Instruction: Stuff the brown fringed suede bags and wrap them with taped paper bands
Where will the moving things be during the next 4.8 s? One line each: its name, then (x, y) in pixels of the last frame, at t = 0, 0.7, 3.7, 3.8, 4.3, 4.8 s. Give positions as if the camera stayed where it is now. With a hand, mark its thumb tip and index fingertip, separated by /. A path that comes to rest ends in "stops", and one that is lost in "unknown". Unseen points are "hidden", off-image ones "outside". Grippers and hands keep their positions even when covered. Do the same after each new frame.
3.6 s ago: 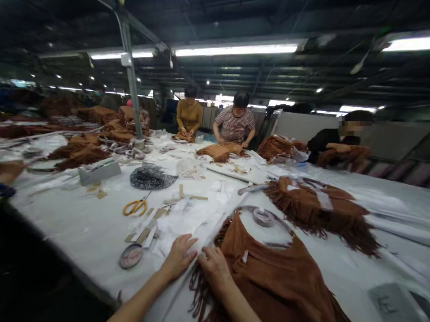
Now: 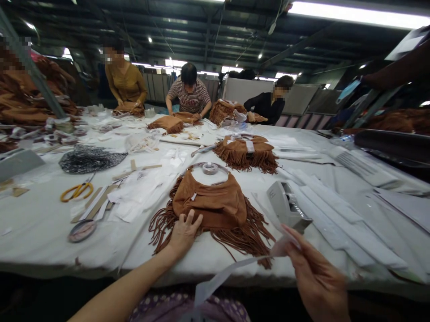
translucent paper band: (228, 271) (208, 264) (206, 260) (206, 264) (208, 181) (207, 182)
left hand: (196, 228)/(203, 216) (199, 223)/(199, 224) (208, 178)/(205, 181) (207, 176)/(205, 179) (209, 167)/(207, 169) (206, 165)/(205, 166)
right hand: (283, 247)/(280, 225) (207, 245)/(205, 238) (213, 265)/(205, 241) (213, 272)/(206, 247) (215, 249)/(208, 240) unknown

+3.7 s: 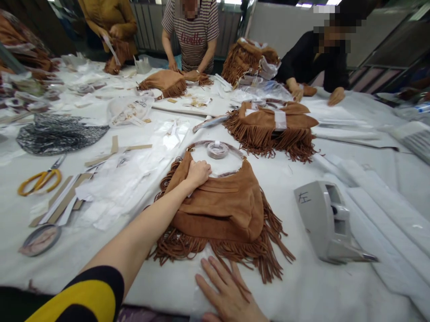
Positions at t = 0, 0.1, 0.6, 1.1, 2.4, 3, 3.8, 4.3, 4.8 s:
translucent paper band: (202, 273) (201, 278) (213, 169) (212, 169) (209, 271) stops
left hand: (211, 170)/(208, 172) (211, 167)/(208, 169) (214, 153)/(212, 155) (211, 149)/(210, 150) (171, 189)/(168, 191) (175, 189)/(168, 191) (183, 262)/(187, 256) (183, 235)/(183, 215) (188, 231)/(188, 218)
right hand: (207, 312)/(198, 276) (206, 321)/(198, 285) (212, 276)/(204, 261) unknown

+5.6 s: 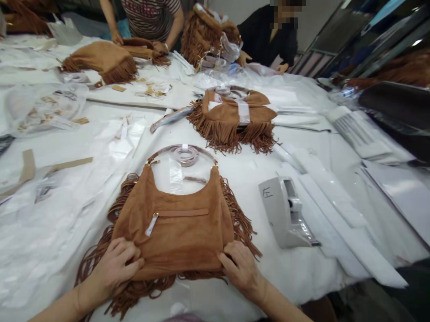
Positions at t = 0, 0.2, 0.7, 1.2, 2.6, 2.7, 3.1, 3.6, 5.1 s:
brown fringed suede bag: (180, 231) (177, 230) (177, 228) (176, 225) (177, 229) (178, 228) (176, 230) (175, 228) (191, 237)
left hand: (133, 265)/(144, 263) (156, 263)/(156, 253) (213, 236)/(205, 243) (221, 236)/(211, 242) (222, 237)/(216, 244) (234, 243)/(215, 247) (221, 243)/(216, 246) (225, 242)/(218, 244) (146, 241)/(158, 222)
right hand: (226, 257)/(217, 256) (223, 261)/(214, 257) (236, 257)/(229, 247) (216, 237)/(225, 249) (238, 240)/(236, 250) (238, 243)/(232, 248) (237, 244)/(232, 246) (225, 240)/(231, 246) (236, 241)/(238, 222)

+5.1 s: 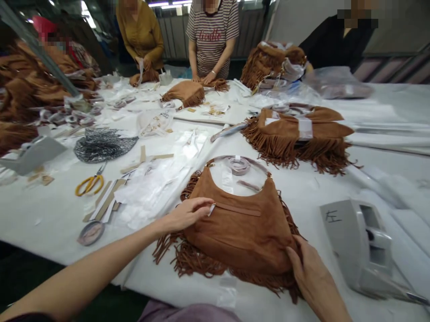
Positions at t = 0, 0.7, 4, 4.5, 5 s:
brown fringed suede bag: (239, 231) (232, 228) hidden hidden (224, 218)
left hand: (212, 213)/(217, 206) (203, 247)/(205, 251) unknown
right hand: (286, 249)/(290, 234) (266, 263)/(261, 267) unknown

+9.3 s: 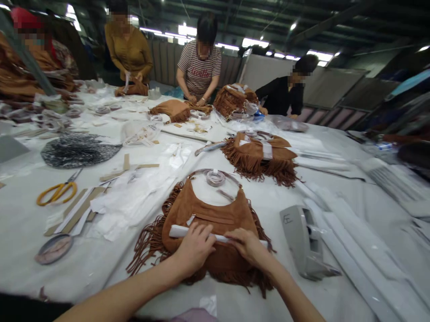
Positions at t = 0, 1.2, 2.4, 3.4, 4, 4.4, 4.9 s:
translucent paper band: (208, 302) hidden (216, 196) (213, 231) stops
left hand: (213, 248)/(213, 242) (206, 240)/(216, 231) (207, 237)/(217, 232) (204, 236)/(212, 226) (206, 250)/(214, 246) stops
right hand: (231, 240)/(224, 238) (227, 221)/(226, 225) (214, 189)/(215, 191) (216, 253)/(211, 249) (214, 239)/(210, 227) (214, 233)/(209, 221) (211, 201)/(210, 202)

